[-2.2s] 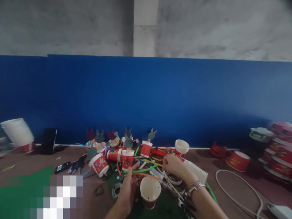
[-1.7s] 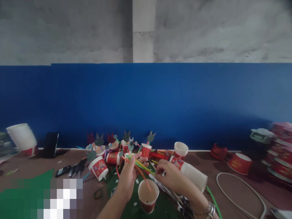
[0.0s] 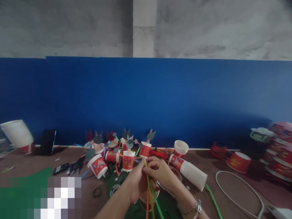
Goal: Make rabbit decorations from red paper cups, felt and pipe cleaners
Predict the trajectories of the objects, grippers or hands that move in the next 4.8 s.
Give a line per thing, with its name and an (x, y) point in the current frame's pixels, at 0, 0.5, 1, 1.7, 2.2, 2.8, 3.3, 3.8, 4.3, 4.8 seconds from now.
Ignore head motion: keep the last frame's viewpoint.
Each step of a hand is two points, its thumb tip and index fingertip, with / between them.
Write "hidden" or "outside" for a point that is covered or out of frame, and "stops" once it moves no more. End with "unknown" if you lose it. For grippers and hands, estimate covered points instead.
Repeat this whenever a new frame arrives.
bunch of orange, yellow and green straws: (151, 192) (146, 184) (150, 183) (149, 185) (152, 187) (156, 177) (154, 170) (155, 186) (152, 186) (151, 186)
left hand: (148, 157)/(156, 168) (152, 164)/(151, 168) (155, 162)/(157, 164) (156, 163)/(157, 171) (156, 165)/(160, 170) (131, 148)/(133, 145) (140, 155)/(144, 154) (159, 171)/(164, 177) (158, 168)/(161, 173) (156, 167)/(159, 173)
right hand: (142, 169)/(147, 178) (148, 157)/(147, 163) (150, 158)/(155, 169) (152, 157)/(151, 165) (152, 156)/(150, 160) (156, 156)/(153, 158) (163, 148)/(158, 149) (154, 157)/(150, 160) (154, 155)/(150, 156) (154, 157)/(147, 154)

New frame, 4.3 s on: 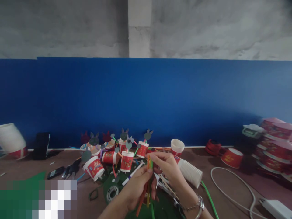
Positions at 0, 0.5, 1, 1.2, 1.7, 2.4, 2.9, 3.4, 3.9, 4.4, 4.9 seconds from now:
bunch of orange, yellow and green straws: (148, 185) (147, 186) (144, 188) (143, 189) (140, 190) (126, 175) (122, 172) (120, 172) (123, 170) (129, 171) (130, 172)
roll of clear tape: (112, 194) (112, 194) (112, 194) (112, 194) (112, 194) (112, 194) (112, 194) (125, 188) (136, 182) (146, 162) (146, 163)
left hand: (154, 167)/(157, 172) (152, 166)/(155, 172) (153, 170)/(155, 177) (152, 168)/(155, 176) (154, 168)/(153, 177) (137, 156)/(137, 163) (135, 153)/(134, 160) (133, 153)/(133, 160) (135, 154)/(134, 160) (143, 157)/(143, 156) (146, 161)/(147, 154)
right hand: (149, 154)/(146, 156) (150, 156)/(144, 153) (147, 159)/(142, 157) (148, 159)/(143, 160) (149, 156)/(143, 158) (169, 175)/(167, 178) (166, 172)/(164, 175) (112, 197)/(108, 196) (136, 179)/(138, 186) (146, 158)/(144, 166) (150, 163)/(146, 171)

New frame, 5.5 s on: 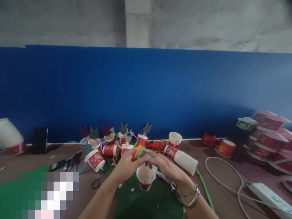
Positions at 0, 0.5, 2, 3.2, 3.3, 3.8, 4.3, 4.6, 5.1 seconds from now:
left hand: (149, 158)/(152, 153) (147, 157)/(149, 150) (146, 157)/(144, 153) (147, 159)/(148, 154) (148, 159)/(148, 154) (150, 162)/(151, 157) (146, 156)/(146, 152) (147, 159)/(147, 150) (147, 160)/(147, 157)

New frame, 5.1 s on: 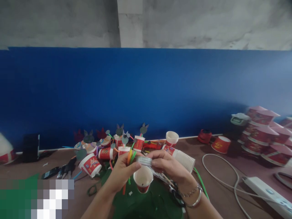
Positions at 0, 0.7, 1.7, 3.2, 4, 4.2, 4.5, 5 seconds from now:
left hand: (143, 163)/(143, 159) (143, 164)/(144, 161) (144, 164)/(144, 161) (138, 155)/(139, 153) (139, 155)/(139, 159) (139, 155)/(138, 160) (139, 153)/(136, 160) (138, 151)/(137, 158)
right hand: (151, 163)/(146, 164) (148, 163)/(145, 166) (149, 161)/(145, 163) (147, 164)/(142, 162) (143, 164)/(144, 167) (143, 162)/(142, 162) (142, 164)/(143, 158) (142, 160)/(138, 157)

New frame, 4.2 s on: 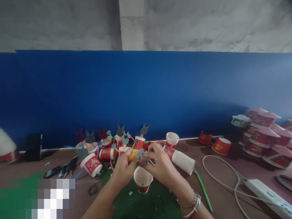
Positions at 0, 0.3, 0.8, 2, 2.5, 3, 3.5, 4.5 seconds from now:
bunch of orange, yellow and green straws: (128, 166) (126, 166) (126, 165) (137, 175) (138, 175) (136, 170) stops
roll of clear tape: (143, 156) (142, 157) (143, 160) (150, 153) (151, 152) (149, 155) hidden hidden
left hand: (139, 155)/(139, 160) (139, 153)/(137, 159) (138, 151)/(137, 158) (146, 155)/(146, 161) (148, 157)/(148, 164) (144, 154)/(144, 162) (142, 157)/(144, 163) (143, 157)/(145, 163)
right hand: (143, 162)/(142, 162) (142, 164)/(144, 158) (142, 160)/(138, 157) (148, 150)/(146, 147) (148, 151)/(146, 147) (149, 150)/(146, 154) (146, 153)/(144, 159) (145, 153)/(145, 159)

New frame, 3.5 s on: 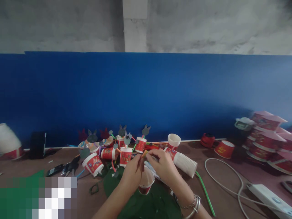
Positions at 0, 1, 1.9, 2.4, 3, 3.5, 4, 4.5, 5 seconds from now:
left hand: (144, 157)/(146, 164) (144, 158)/(147, 164) (141, 157)/(142, 164) (141, 159)/(145, 157) (141, 159)/(145, 158) (140, 157)/(144, 157) (142, 156)/(145, 161) stops
right hand: (148, 154)/(146, 160) (146, 154)/(147, 160) (147, 157)/(145, 164) (147, 155)/(146, 163) (146, 153)/(148, 165) (144, 159)/(144, 158) (146, 160)/(144, 160) stops

